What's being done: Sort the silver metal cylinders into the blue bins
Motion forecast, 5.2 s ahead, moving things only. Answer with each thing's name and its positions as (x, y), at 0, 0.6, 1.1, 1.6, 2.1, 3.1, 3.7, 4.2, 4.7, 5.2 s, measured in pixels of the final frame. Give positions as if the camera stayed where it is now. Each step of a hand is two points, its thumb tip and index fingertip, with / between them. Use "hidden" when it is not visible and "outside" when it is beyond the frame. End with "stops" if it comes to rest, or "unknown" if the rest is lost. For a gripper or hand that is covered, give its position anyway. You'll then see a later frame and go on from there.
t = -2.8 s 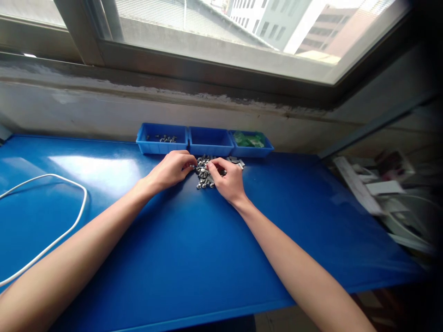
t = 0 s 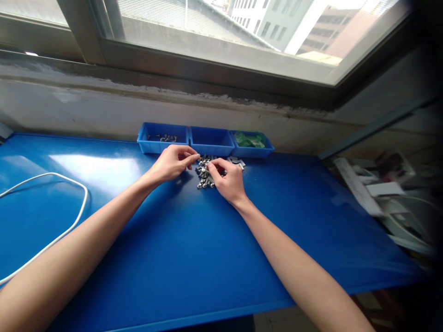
small silver metal nut: hidden hidden (196, 171) (192, 169) (199, 158) hidden hidden hidden hidden hidden
small silver metal nut: hidden hidden hidden hidden hidden hidden (196, 169) (195, 168) (169, 128) hidden
left hand: (204, 157)/(199, 161) (180, 139)/(179, 134) (193, 158)/(197, 158) (189, 172)/(194, 172) (201, 158)/(202, 154) (195, 155)/(198, 153) (193, 170)/(198, 171) (191, 170)/(196, 170) (174, 133)/(173, 130) (171, 134)/(172, 132)
right hand: (209, 165)/(207, 170) (209, 164)/(207, 171) (209, 164)/(207, 170) (209, 164)/(207, 170) (209, 165)/(207, 170) (218, 158)/(213, 163) (216, 178)/(212, 175) (208, 175)/(205, 171) stops

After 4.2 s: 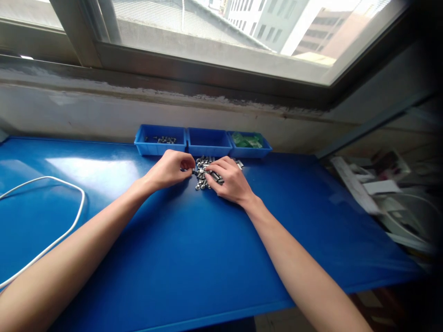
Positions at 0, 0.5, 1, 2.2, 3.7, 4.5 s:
small silver metal nut: (193, 170) (166, 130) hidden hidden hidden hidden
small silver metal nut: hidden hidden hidden hidden (198, 170) (202, 159)
left hand: (190, 171)/(195, 171) (171, 134)/(170, 132) (168, 136)/(170, 134) (188, 172)/(195, 170) (196, 174)/(199, 174) (202, 157)/(202, 159)
right hand: (207, 176)/(204, 173) (206, 176)/(203, 175) (206, 176)/(204, 175) (207, 175)/(204, 175) (209, 171)/(207, 171) (206, 170)/(204, 162)

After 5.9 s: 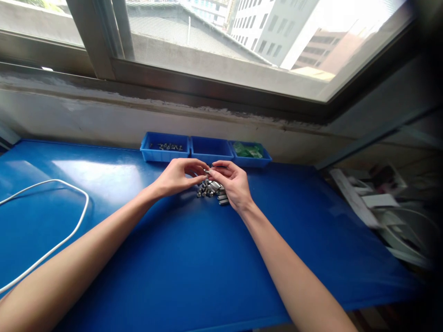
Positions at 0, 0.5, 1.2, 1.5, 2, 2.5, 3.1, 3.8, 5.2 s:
small silver metal nut: hidden hidden hidden hidden (203, 182) (209, 174) hidden hidden hidden
small silver metal nut: hidden hidden hidden hidden hidden hidden (197, 187) (205, 171) hidden
left hand: (208, 178)/(210, 171) (209, 175)/(206, 171) (192, 158)/(191, 157) (195, 166)/(195, 166) (197, 169)/(197, 170) (212, 178)/(209, 174) (181, 145)/(175, 146) (204, 175)/(207, 171) (201, 164)/(196, 164)
right hand: (210, 172)/(213, 166) (209, 173)/(213, 163) (200, 180)/(195, 181) (199, 186)/(195, 179) (204, 183)/(202, 183) (211, 173)/(214, 172) (201, 190)/(194, 191) (212, 173)/(217, 171) (205, 187)/(201, 187)

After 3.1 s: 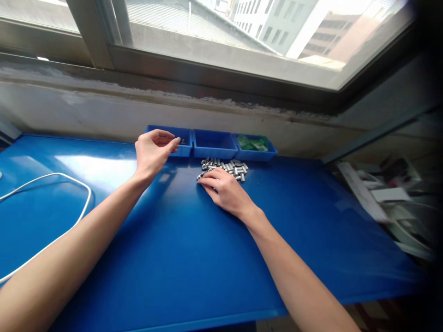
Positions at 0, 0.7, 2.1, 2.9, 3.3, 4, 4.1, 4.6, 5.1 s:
small silver metal nut: (199, 181) (208, 164) hidden hidden hidden hidden hidden hidden hidden
small silver metal nut: hidden hidden (206, 179) (213, 166) (208, 162) hidden hidden hidden hidden
small silver metal nut: hidden hidden hidden hidden hidden hidden hidden (201, 171) (210, 165)
left hand: (183, 138)/(177, 139) (207, 169)/(210, 164) (204, 157)/(198, 157) (218, 172)/(213, 166) (213, 162)/(205, 160) (192, 145)/(193, 144) (196, 152)/(198, 151) (198, 157)/(199, 155) (215, 171)/(211, 166)
right hand: (204, 184)/(197, 185) (215, 167)/(221, 164) (208, 181)/(204, 181) (216, 166)/(217, 164) (213, 167)/(210, 166) (200, 180)/(197, 177) (199, 179)/(197, 178) (202, 174)/(199, 171) (212, 164)/(214, 163)

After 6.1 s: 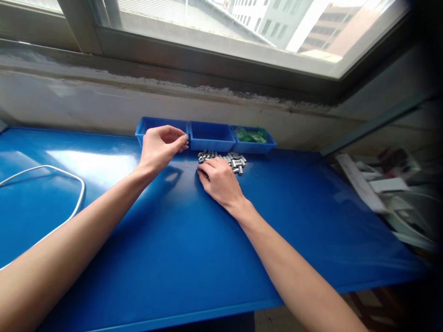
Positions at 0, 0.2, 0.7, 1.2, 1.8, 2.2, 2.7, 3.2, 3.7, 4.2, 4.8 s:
small silver metal nut: hidden (200, 165) (209, 157) (175, 129) hidden hidden hidden hidden hidden hidden hidden
small silver metal nut: hidden hidden hidden hidden hidden hidden (208, 159) (203, 162) (199, 160) (172, 132) hidden
left hand: (190, 135)/(187, 138) (195, 140)/(190, 141) (213, 163)/(211, 157) (179, 125)/(174, 130) (187, 133)/(184, 138) (194, 141)/(190, 144) (202, 160)/(206, 157) (198, 169)/(203, 163) (197, 163)/(202, 160) (175, 127)/(168, 120) (193, 145)/(194, 144)
right hand: (201, 170)/(197, 172) (203, 166)/(198, 167) (210, 156)/(212, 156) (201, 175)/(200, 172) (202, 174)/(196, 175) (202, 174)/(196, 176) (209, 163)/(207, 161) (213, 167)/(207, 166) (209, 168)/(204, 167) (204, 179)/(197, 178) (206, 176)/(197, 174)

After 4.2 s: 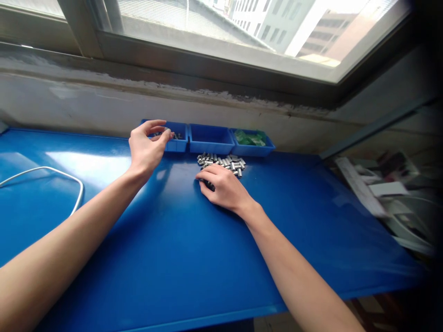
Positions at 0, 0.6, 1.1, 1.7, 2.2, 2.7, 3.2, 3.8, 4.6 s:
small silver metal nut: hidden (199, 176) (207, 161) (176, 133) hidden hidden hidden hidden hidden
small silver metal nut: hidden hidden hidden hidden hidden hidden (203, 170) (207, 161) hidden
left hand: (174, 130)/(168, 123) (192, 148)/(193, 147) (210, 166)/(208, 161) (178, 133)/(175, 133) (183, 135)/(182, 134) (189, 141)/(189, 141) (193, 148)/(194, 146) (209, 165)/(206, 162) (175, 124)/(177, 137)
right hand: (202, 181)/(195, 181) (204, 178)/(196, 177) (209, 162)/(222, 160) (212, 166)/(210, 164) (206, 174)/(202, 171) (202, 176)/(196, 175) (206, 171)/(199, 171) (210, 160)/(211, 159) (206, 176)/(199, 175)

